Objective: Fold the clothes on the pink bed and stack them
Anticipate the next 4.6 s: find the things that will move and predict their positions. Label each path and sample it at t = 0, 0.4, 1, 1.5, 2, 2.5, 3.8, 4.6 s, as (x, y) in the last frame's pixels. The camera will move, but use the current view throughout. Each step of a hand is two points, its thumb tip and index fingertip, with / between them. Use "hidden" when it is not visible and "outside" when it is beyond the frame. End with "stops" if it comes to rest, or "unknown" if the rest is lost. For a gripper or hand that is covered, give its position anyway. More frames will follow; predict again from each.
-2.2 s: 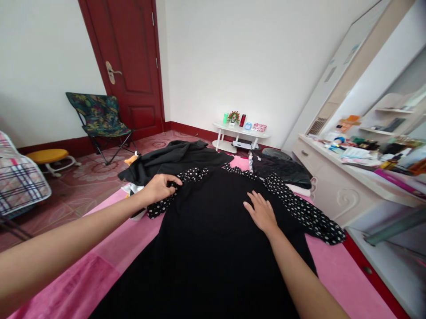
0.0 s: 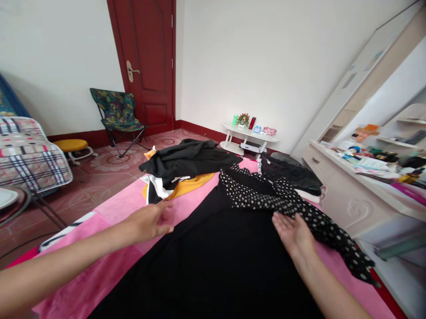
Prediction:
black top with polka-dot sleeves: (233, 239) (235, 242) (248, 247) (260, 243) (255, 234) (254, 232) (262, 232) (261, 229)
left hand: (172, 223)/(174, 206) (154, 268)/(155, 258) (199, 270)/(182, 270) outside (244, 210)/(239, 191) (245, 213)/(240, 194) (235, 176)/(230, 175) (229, 170)/(228, 172)
right hand: (294, 205)/(279, 202) (257, 195)/(260, 188) (265, 165)/(272, 171) (272, 188)/(277, 186) (243, 174)/(244, 172) (247, 175)/(248, 176) (215, 232)/(215, 233) (215, 225)/(214, 231)

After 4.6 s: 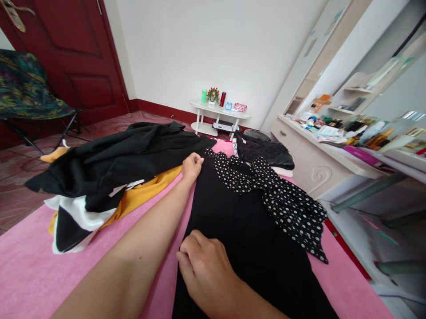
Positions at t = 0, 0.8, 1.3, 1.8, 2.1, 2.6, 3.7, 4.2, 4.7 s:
black top with polka-dot sleeves: (245, 226) (246, 237) (246, 259) (246, 268) (239, 238) (240, 235) (243, 254) outside (240, 264)
left hand: (201, 159)/(200, 161) (220, 173)/(214, 163) (212, 240)/(211, 206) outside (226, 223)/(225, 200) (226, 223)/(224, 200) (224, 222)/(223, 201) (205, 199)/(210, 190) (210, 213)/(213, 196)
right hand: (185, 252)/(184, 261) (177, 259)/(177, 261) outside (267, 274)/(259, 270) (280, 199)/(279, 192) (275, 203)/(277, 202) (300, 176)/(307, 181) outside outside

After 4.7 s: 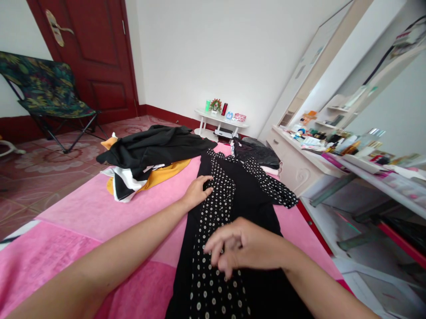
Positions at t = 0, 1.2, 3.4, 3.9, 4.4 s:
black top with polka-dot sleeves: (230, 214) (230, 214) (221, 223) (229, 218) (225, 215)
left hand: (211, 189)/(214, 178) (215, 292)/(217, 301) (218, 195)/(218, 171) (228, 147)/(217, 160) (213, 148)/(204, 153)
right hand: (219, 259)/(206, 247) (239, 287)/(230, 296) (292, 280)/(287, 249) (293, 269)/(282, 261) (244, 287)/(239, 297)

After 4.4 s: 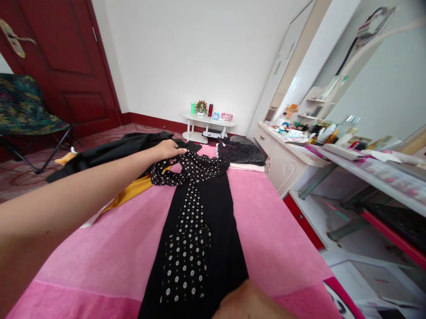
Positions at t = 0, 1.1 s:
left hand: (188, 152)/(178, 159) (214, 165)/(211, 163)
right hand: outside (209, 206)/(210, 191)

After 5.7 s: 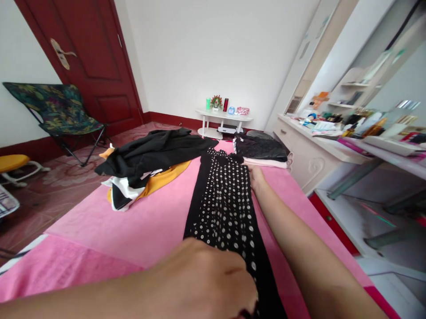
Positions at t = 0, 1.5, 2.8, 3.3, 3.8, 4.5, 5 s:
black top with polka-dot sleeves: (225, 217) (225, 227) (220, 228) (223, 197) stops
left hand: outside (213, 177)/(212, 171) (185, 276)/(195, 284) (206, 174)/(203, 178) (200, 176)/(197, 175) (226, 180)/(228, 172) (215, 169)/(210, 162)
right hand: (243, 166)/(241, 166) (231, 168)/(232, 159) unknown

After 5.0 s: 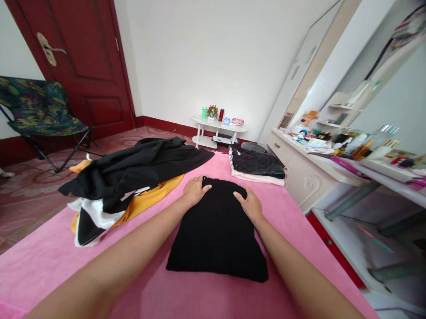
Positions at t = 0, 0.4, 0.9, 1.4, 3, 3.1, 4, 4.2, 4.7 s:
black top with polka-dot sleeves: (218, 226) (241, 147) (217, 206) (217, 209) (218, 206) (217, 206) (230, 196) (235, 191) (227, 195)
left hand: (211, 187)/(205, 179) (214, 140)/(207, 95) (183, 213)/(201, 213) (214, 197)/(224, 200) (210, 193)/(210, 181) (209, 191)/(209, 181) (242, 222)/(242, 203) (257, 251)/(264, 239) (192, 184)/(197, 182)
right hand: (236, 193)/(239, 189) (264, 145)/(271, 132) (254, 226)/(241, 211) (238, 186)/(236, 184) (214, 199)/(212, 197) (229, 194)/(230, 196) unknown

